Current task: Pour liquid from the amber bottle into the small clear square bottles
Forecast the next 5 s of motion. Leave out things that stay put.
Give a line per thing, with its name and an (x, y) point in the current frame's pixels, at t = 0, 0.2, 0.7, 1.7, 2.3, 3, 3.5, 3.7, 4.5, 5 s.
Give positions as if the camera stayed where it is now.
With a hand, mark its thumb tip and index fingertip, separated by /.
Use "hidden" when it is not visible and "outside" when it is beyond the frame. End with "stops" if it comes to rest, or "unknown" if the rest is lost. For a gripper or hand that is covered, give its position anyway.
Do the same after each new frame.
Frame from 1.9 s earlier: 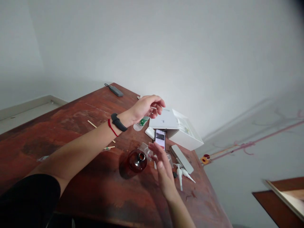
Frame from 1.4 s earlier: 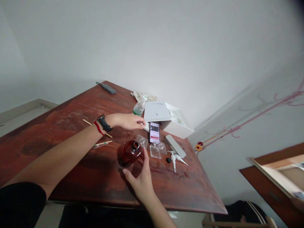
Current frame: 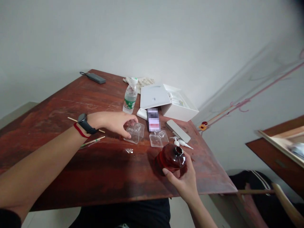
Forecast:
amber bottle: (172, 158) (178, 158) (190, 160) (180, 154) (177, 153) (168, 151) (167, 151) (167, 149) (166, 153) (167, 154)
small clear square bottle: (136, 137) (134, 138) (149, 143) (148, 153) (146, 152) (145, 146) (141, 148) (141, 147) (142, 149) (141, 149)
right hand: (163, 167)/(175, 150) (168, 167)/(179, 150) (182, 167)/(191, 151) (176, 163)/(182, 144) (173, 163)/(177, 139) (167, 163)/(167, 139) (170, 163)/(164, 138) (170, 162)/(162, 138) (170, 165)/(159, 143) (172, 165)/(159, 143)

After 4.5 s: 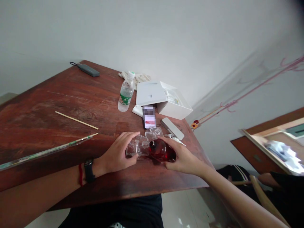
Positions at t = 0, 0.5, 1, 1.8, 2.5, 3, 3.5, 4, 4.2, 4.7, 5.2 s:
right hand: (165, 162)/(155, 140) (167, 162)/(155, 140) (169, 162)/(156, 142) (169, 161)/(156, 141) (170, 162)/(157, 138) stops

